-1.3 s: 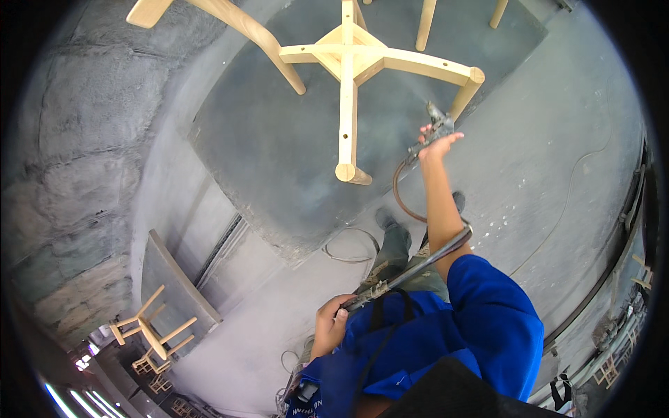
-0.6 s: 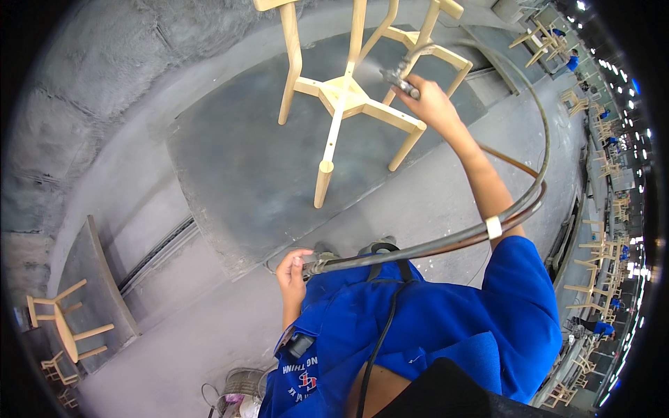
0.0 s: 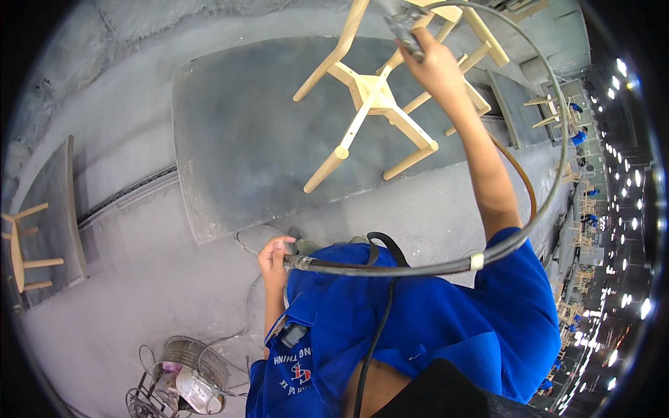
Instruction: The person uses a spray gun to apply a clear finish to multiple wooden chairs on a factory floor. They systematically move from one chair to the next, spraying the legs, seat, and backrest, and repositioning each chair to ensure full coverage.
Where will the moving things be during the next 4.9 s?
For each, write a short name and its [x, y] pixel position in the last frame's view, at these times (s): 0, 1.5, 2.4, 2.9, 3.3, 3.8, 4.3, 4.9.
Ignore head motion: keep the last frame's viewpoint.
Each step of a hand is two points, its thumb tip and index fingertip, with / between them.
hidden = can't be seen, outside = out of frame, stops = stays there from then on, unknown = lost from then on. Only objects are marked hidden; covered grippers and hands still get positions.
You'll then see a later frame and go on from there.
metal spray gun: [406, 29] hidden [548, 67] [500, 134] [454, 204] [443, 164] [396, 189] [371, 171]
grey and brown spray hoses: [434, 268] [461, 191] [503, 231] [492, 246] [465, 262] [477, 245] [444, 262] [384, 328]
left hand: [281, 242]/[292, 241] [292, 224]/[315, 224] [396, 216]/[398, 225] [412, 217]/[410, 226] [411, 232]/[407, 234] [414, 268]/[396, 250] [406, 300]/[383, 289] [276, 331]/[286, 329]
right hand: [398, 46]/[412, 38] outside [546, 61]/[538, 64] [508, 132]/[495, 132] [456, 195]/[450, 202] [444, 167]/[438, 170] [393, 183]/[391, 192] [361, 188]/[371, 174]

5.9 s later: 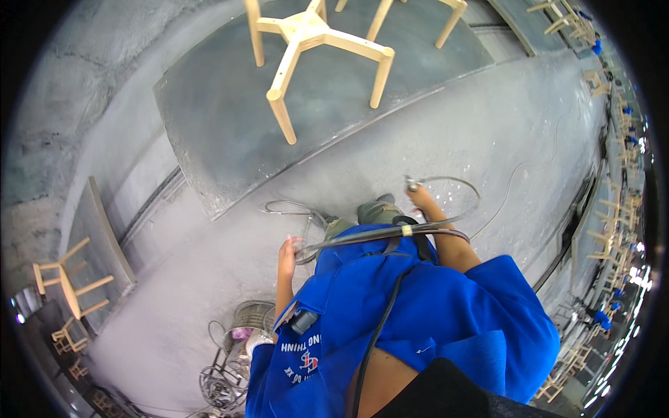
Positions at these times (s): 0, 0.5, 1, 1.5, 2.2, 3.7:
metal spray gun: [412, 186] [455, 177] [494, 170] [492, 92] [527, 61] [550, 34]
grey and brown spray hoses: [402, 231] [443, 220] [496, 172] [513, 104] [529, 87] [558, 70]
light wooden chair frame: [418, 8] [418, 8] [418, 8] [418, 8] outside [435, 8]
left hand: [289, 237]/[302, 240] [403, 196]/[389, 196] [452, 148]/[438, 149] [473, 97]/[461, 102] outside outside
right hand: [404, 193]/[407, 194] [449, 232]/[442, 241] [505, 166]/[490, 167] [499, 85]/[491, 93] [534, 59]/[526, 59] [555, 33]/[546, 32]

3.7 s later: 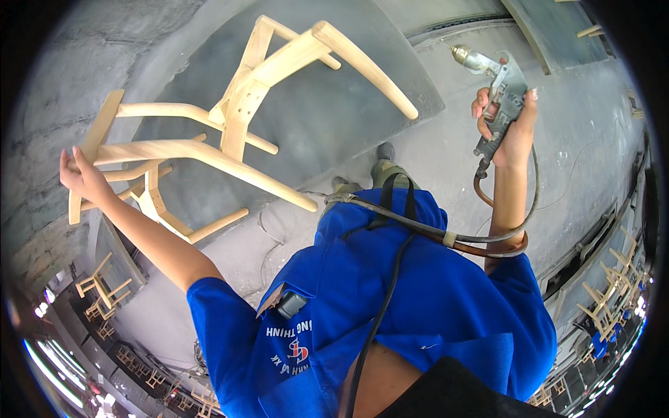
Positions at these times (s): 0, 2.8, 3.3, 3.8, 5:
metal spray gun: [502, 92] [294, 177] [165, 104] [301, 131] [512, 139]
grey and brown spray hoses: [439, 235] [371, 230] [341, 208] [389, 251] [477, 241]
light wooden chair frame: [240, 102] hidden hidden hidden [285, 73]
right hand: [525, 88]/[488, 88] [309, 181]/[282, 173] [184, 113]/[166, 95] [316, 163]/[305, 103] [541, 136]/[505, 130]

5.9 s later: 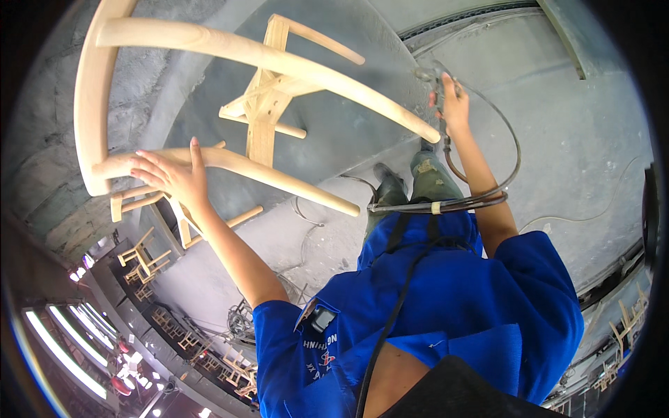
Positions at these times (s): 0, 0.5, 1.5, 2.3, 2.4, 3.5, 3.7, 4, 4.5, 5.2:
metal spray gun: [438, 86] [422, 158] [331, 137] [289, 126] [290, 120] [278, 150] [209, 166] [175, 179] [87, 190] [452, 190]
grey and brown spray hoses: [436, 207] [427, 230] [342, 204] [347, 225] [347, 221] [339, 276] [320, 283] [308, 287] [323, 288] [404, 266]
light wooden chair frame: [268, 96] [241, 114] [216, 112] [217, 107] [217, 107] [219, 123] [220, 127] [228, 124] [237, 121] [274, 80]
left hand: [199, 138]/[137, 153] [325, 180]/[290, 182] [285, 169]/[262, 167] [278, 168]/[256, 165] [278, 169]/[256, 166] [310, 178]/[282, 178] [321, 185]/[292, 183] [329, 186]/[303, 182] [336, 188]/[317, 185] [338, 156]/[323, 157]
right hand: [443, 74]/[437, 80] [425, 152]/[424, 156] [345, 125]/[329, 132] [299, 125]/[292, 115] [296, 121]/[291, 109] [281, 167]/[284, 126] [223, 185]/[207, 141] [190, 191]/[163, 166] [77, 212]/[93, 170] [488, 204]/[443, 171]

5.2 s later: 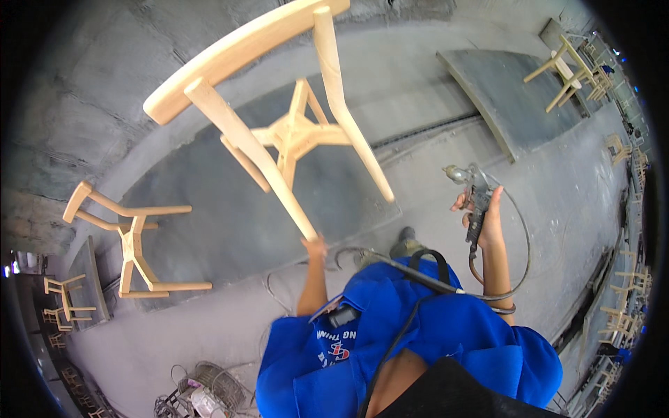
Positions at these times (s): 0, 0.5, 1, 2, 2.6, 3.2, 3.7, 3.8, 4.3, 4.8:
metal spray gun: [476, 193] [465, 172] [446, 213] [363, 259] [394, 278] [492, 212] [423, 297] [401, 314] [444, 277] [524, 215]
grey and brown spray hoses: [439, 284] [439, 294] [438, 306] [356, 342] [351, 372] [369, 376] [363, 377] [371, 371] [400, 345] [444, 337]
light wooden chair frame: [295, 134] [308, 131] [308, 131] [308, 131] [308, 131] [308, 131] [308, 131] [307, 131] [313, 191] [322, 137]
left hand: [321, 233]/[303, 235] [346, 285]/[346, 295] [333, 364]/[340, 365] [259, 350]/[271, 359] [269, 309]/[280, 318] [286, 296]/[299, 308] [242, 163]/[233, 140] [238, 142]/[237, 124] [347, 270]/[325, 249] [386, 139]/[375, 125]
right hand: [506, 185]/[464, 187] [496, 165]/[456, 170] [461, 202]/[443, 212] [378, 247]/[360, 255] [433, 275]/[377, 264] [525, 142]/[485, 160] [445, 303]/[413, 283] [423, 312]/[392, 305] [459, 275]/[435, 275] [514, 243]/[521, 213]

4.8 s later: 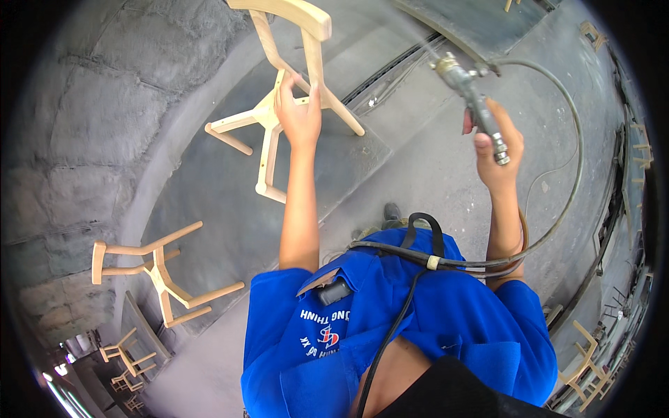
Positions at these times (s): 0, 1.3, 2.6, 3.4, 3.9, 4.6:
metal spray gun: [473, 99] [414, 140] [340, 189] [331, 178] [380, 205] [386, 172]
grey and brown spray hoses: [429, 260] [426, 245] [352, 255] [336, 247] [377, 272] [390, 229]
light wooden chair frame: [275, 111] [282, 101] [282, 101] [282, 101] [256, 116] [235, 175]
left hand: [318, 88]/[303, 80] [348, 261]/[347, 256] [298, 266]/[302, 266] [282, 246]/[287, 245] [279, 160]/[279, 171] [282, 223]/[291, 229]
right hand: [469, 132]/[472, 99] [426, 125]/[408, 136] [350, 172]/[335, 186] [339, 166]/[327, 178] [389, 196]/[376, 204] [382, 175]/[381, 181]

